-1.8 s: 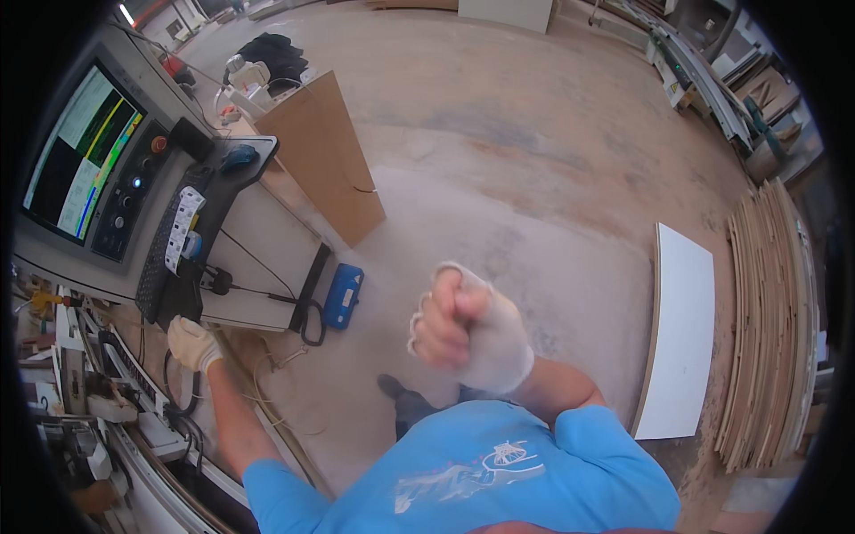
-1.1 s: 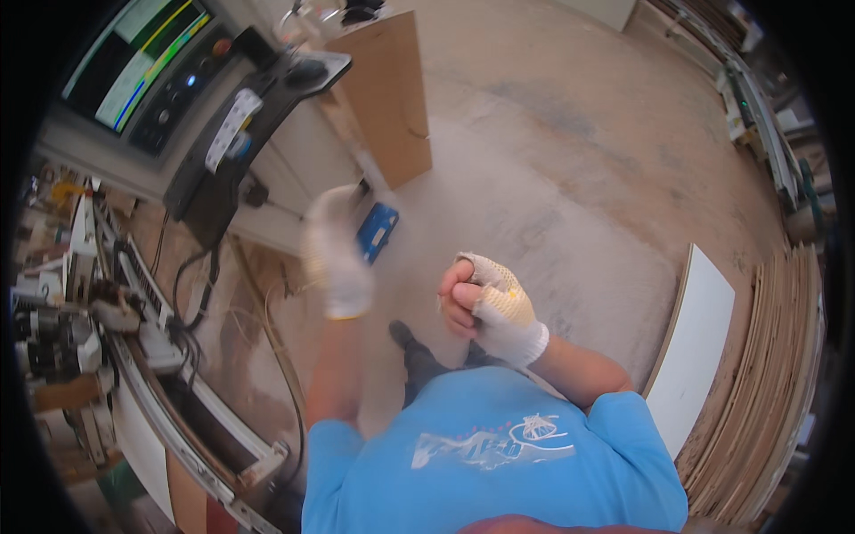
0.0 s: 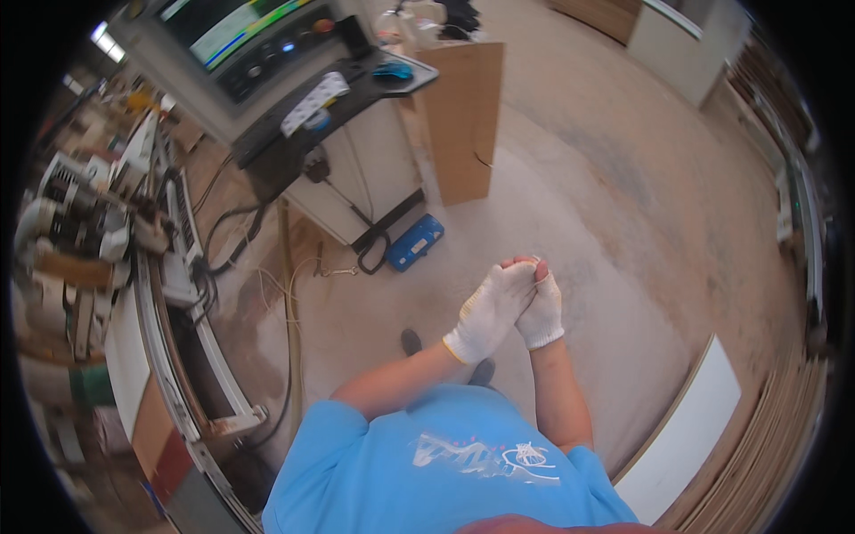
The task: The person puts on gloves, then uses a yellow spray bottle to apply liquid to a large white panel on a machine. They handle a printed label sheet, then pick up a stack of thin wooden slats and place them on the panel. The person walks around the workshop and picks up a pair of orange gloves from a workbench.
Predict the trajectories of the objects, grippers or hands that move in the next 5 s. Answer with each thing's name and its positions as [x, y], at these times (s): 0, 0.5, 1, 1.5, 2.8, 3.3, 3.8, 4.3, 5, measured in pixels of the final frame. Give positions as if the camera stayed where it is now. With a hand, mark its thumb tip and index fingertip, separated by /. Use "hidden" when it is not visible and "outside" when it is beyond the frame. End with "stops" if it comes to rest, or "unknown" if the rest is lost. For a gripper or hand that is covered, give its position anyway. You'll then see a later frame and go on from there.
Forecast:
white and yellow knit work glove: [492, 310] [426, 242] [259, 285] [254, 282] [262, 284] stops
left hand: [492, 263]/[535, 257] [312, 353]/[324, 333] [93, 417]/[104, 416] [85, 331]/[95, 310] [143, 265]/[128, 267] [152, 283]/[135, 275] [140, 292]/[131, 276] [126, 278]/[123, 285] [135, 316]/[132, 313]
right hand: [547, 266]/[517, 265] [417, 163]/[405, 174] [240, 281]/[246, 279] [252, 288]/[255, 284] [263, 286]/[269, 279] stops

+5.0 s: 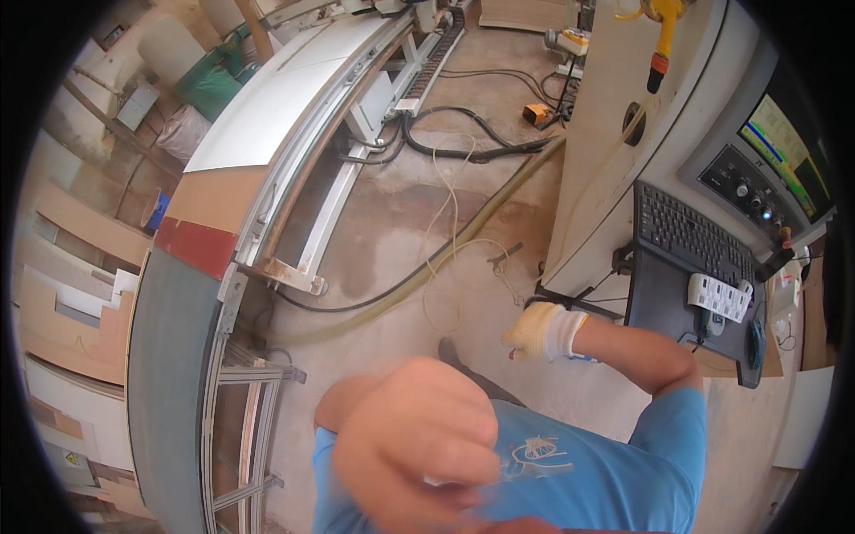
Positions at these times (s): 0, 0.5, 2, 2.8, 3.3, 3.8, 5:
white and yellow knit work glove: [516, 344] [517, 345] [499, 313] [556, 386] [610, 489] hidden [534, 376]
left hand: [459, 504]/[456, 493] [378, 318]/[383, 313] [450, 324]/[450, 331] [504, 405]/[501, 408] [633, 524]/[631, 533] outside outside
right hand: [514, 354]/[520, 344] [514, 356]/[518, 344] [498, 342]/[501, 333] [552, 391]/[552, 380] [603, 495]/[606, 489] [555, 521]/[555, 514] [529, 384]/[524, 372]

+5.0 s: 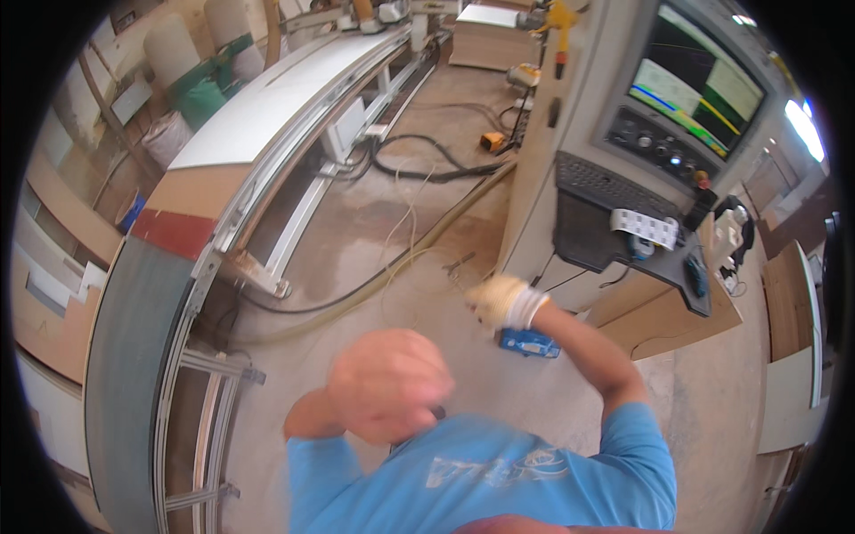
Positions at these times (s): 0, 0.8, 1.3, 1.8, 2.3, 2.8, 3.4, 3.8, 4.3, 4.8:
white and yellow knit work glove: [484, 307] [468, 209] [571, 226] [573, 220] [574, 212] [573, 214] [575, 215] stops
left hand: [433, 406]/[433, 407] [633, 245]/[620, 217] [656, 277]/[689, 274] [637, 275]/[683, 304] [612, 295]/[628, 334] [601, 340]/[584, 386] [628, 287]/[668, 276] [611, 291]/[660, 275] [637, 282]/[635, 289] [454, 212]/[458, 212]
right hand: [479, 313]/[474, 306] [477, 207]/[469, 197] [601, 256]/[610, 227] [579, 256]/[584, 242] [579, 243]/[586, 222] [576, 241]/[582, 231] [586, 235]/[593, 230] [588, 236]/[594, 231] [592, 233]/[596, 230] [587, 244]/[592, 241]

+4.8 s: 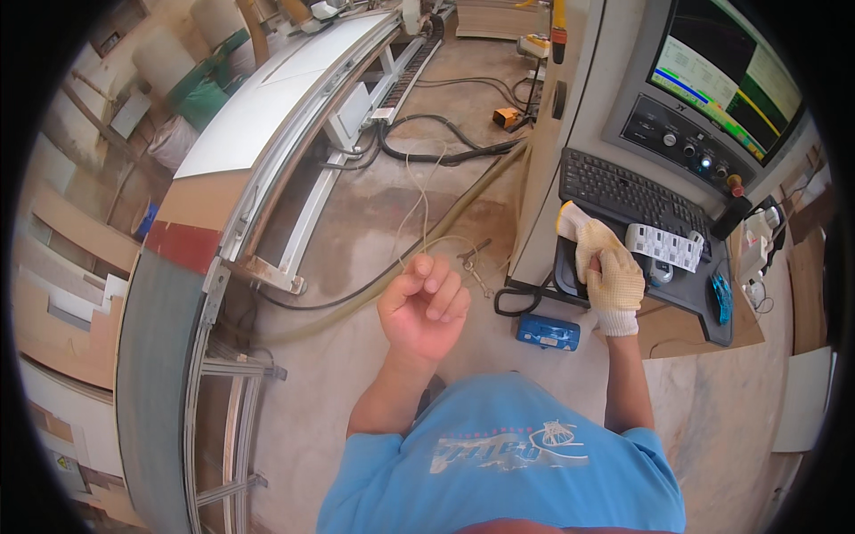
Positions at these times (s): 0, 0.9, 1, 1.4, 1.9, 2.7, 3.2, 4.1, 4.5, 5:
left hand: [413, 273]/[417, 275] [443, 530]/[450, 514] outside outside [551, 525]/[503, 524] [711, 382]/[717, 382] [690, 388]/[689, 383] [756, 467]/[762, 467] [746, 511]/[750, 512] [720, 514]/[733, 498]
right hand: [595, 266]/[601, 264] [593, 259]/[599, 250] [593, 259]/[598, 251] [593, 263]/[598, 255] [638, 377]/[645, 372] [733, 290]/[732, 285] [725, 290]/[727, 285] [714, 289]/[720, 278] [715, 290]/[725, 277] [720, 288]/[728, 278]

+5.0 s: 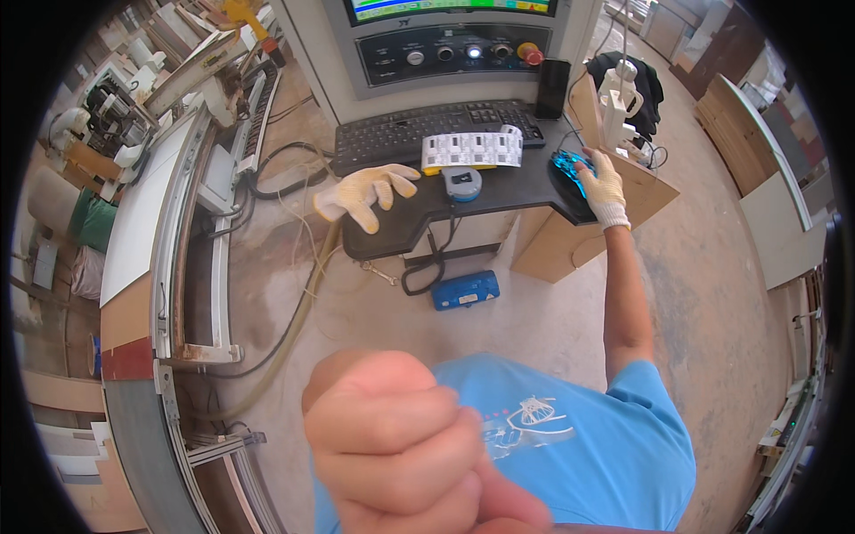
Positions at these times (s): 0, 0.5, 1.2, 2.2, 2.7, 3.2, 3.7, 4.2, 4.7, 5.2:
black and blue computer mouse: [573, 170] [571, 168] [575, 169] [570, 173] [570, 173] [568, 169] [568, 171] [569, 172] [580, 166] [399, 236]
left hand: [560, 489]/[508, 481] [373, 306]/[374, 305] [380, 295]/[390, 297] [385, 372]/[447, 348] [428, 532]/[426, 533] [485, 487]/[442, 516] outside [532, 526]/[500, 523] outside [335, 495]/[298, 497]
right hand: [577, 164]/[586, 150] [573, 168]/[582, 156] [577, 175]/[582, 153] [491, 299]/[497, 294] [592, 163]/[592, 152] [566, 173]/[571, 148] [566, 175]/[566, 151] [565, 178]/[565, 154] [565, 177]/[575, 143] [414, 288]/[394, 252]

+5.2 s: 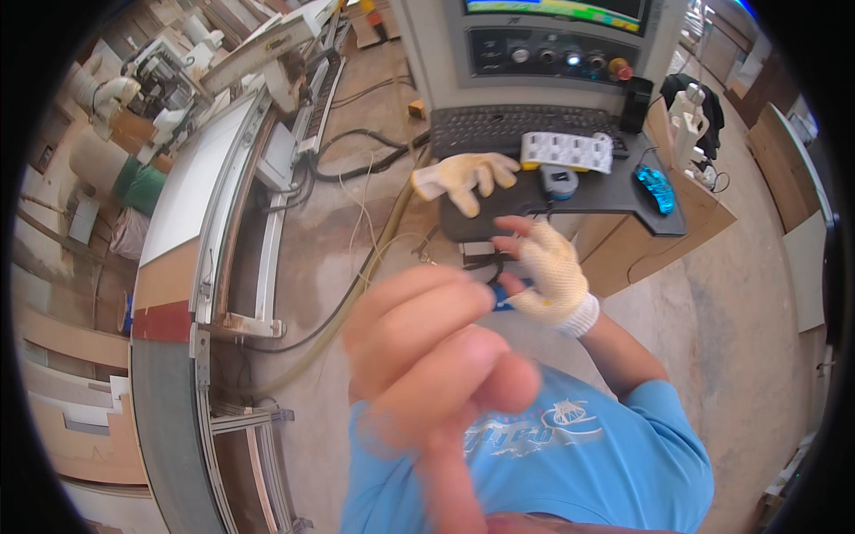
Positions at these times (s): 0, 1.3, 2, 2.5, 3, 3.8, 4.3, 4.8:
yellow air blow gun: [367, 8] hidden [324, 137] [337, 119] [368, 78] [379, 47] [367, 28] [328, 16]
left hand: [517, 459]/[501, 461] [160, 177]/[164, 178] [206, 92]/[206, 98] [221, 64]/[215, 64] [284, 44]/[288, 42] [316, 41]/[316, 41] [319, 37]/[320, 38] [302, 36]/[302, 37]
right hand: [517, 272]/[507, 234] [322, 12]/[332, 3] [327, 150]/[335, 150] [334, 131]/[344, 129] [367, 85]/[369, 89] [378, 54]/[377, 55] [371, 33]/[371, 34] [335, 18]/[335, 20]

